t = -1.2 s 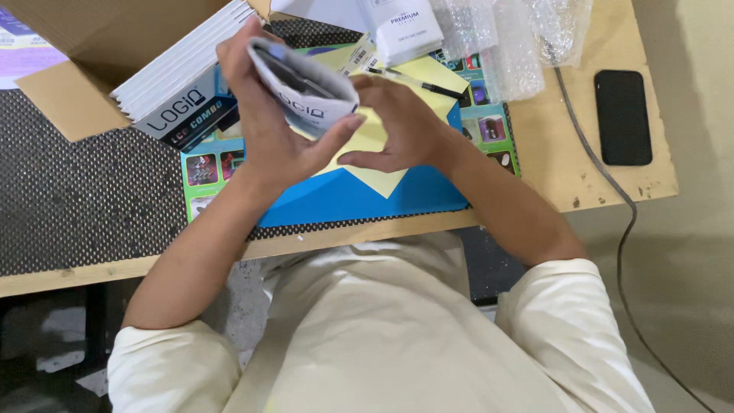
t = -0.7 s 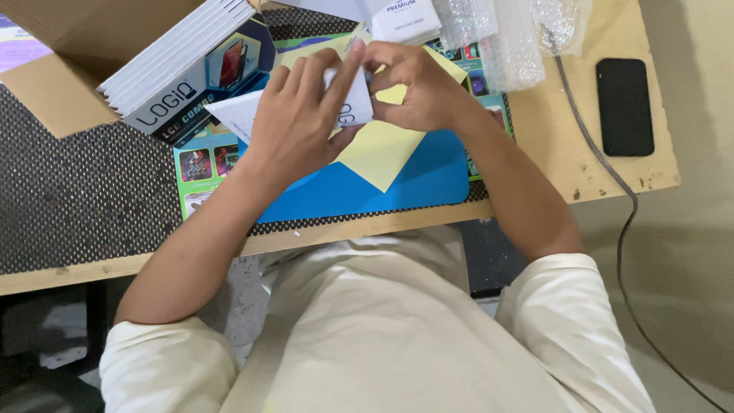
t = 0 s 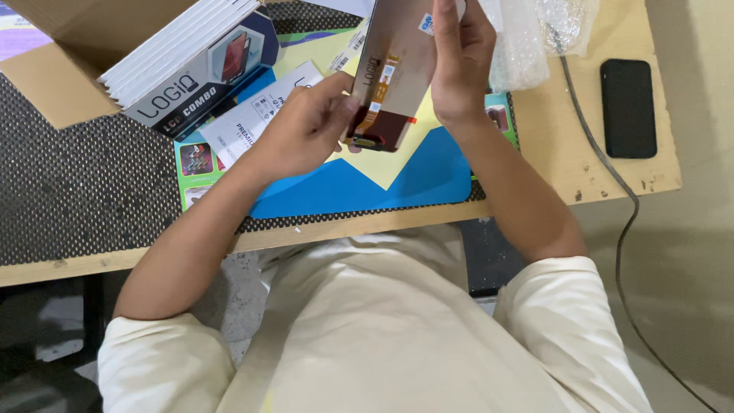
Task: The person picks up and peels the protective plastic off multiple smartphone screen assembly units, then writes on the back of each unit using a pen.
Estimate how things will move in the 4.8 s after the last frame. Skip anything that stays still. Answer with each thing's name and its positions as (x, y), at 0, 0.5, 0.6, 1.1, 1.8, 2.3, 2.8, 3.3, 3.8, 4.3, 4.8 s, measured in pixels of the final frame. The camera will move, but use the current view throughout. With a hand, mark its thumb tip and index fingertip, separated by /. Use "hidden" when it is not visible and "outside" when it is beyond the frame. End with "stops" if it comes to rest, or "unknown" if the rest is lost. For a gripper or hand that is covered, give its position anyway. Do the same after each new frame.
smartphone screen assembly with flex cable: (396, 63) (373, 41) (374, 45) (370, 57) (360, 45) (417, 11) (426, 12) (374, 46) (333, 50) (349, 17) (338, 2)
left hand: (358, 106)/(364, 105) (361, 122)/(358, 67) (366, 120)/(370, 91) (346, 109)/(380, 112) (376, 111)/(380, 109) (370, 108)/(378, 81) (377, 139)/(387, 131) (366, 128)/(367, 124) (341, 95)/(350, 99) (319, 76)/(339, 57) (295, 46)/(283, 21)
right hand: (446, 16)/(426, 18) (387, 82)/(383, 53) (393, 77)/(385, 43) (402, 72)/(397, 42) (387, 72)/(369, 46) (452, 15)/outside (453, 6)/(442, 1) (402, 46)/(396, 32) (370, 77)/(355, 93) (367, 74)/(348, 49) outside

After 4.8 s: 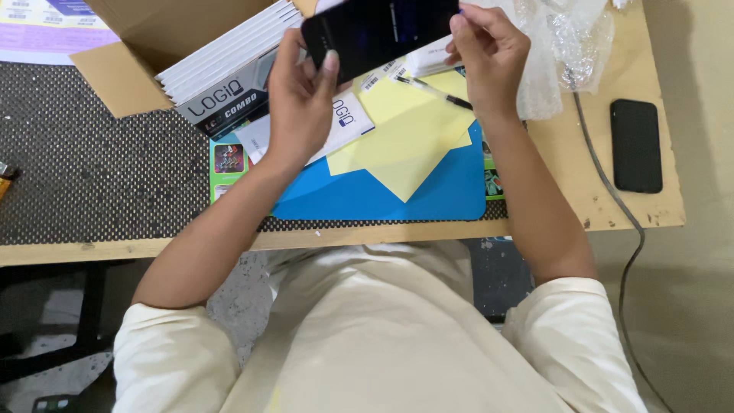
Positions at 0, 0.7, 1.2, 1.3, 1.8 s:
smartphone screen assembly with flex cable: (382, 29) (343, 2) (364, 31) (374, 39) (330, 44)
clear protective film: (382, 29) (363, 62) (364, 31) (374, 39) (409, 55)
left hand: (342, 64)/(333, 42) (356, 70)/(340, 63) (356, 81)/(338, 71) (362, 87)/(351, 72) (343, 81)/(331, 56)
right hand: (461, 27)/(456, 16) (410, 117)/(407, 113) (520, 47)/outside (520, 30)/(499, 1) (487, 66)/(485, 68)

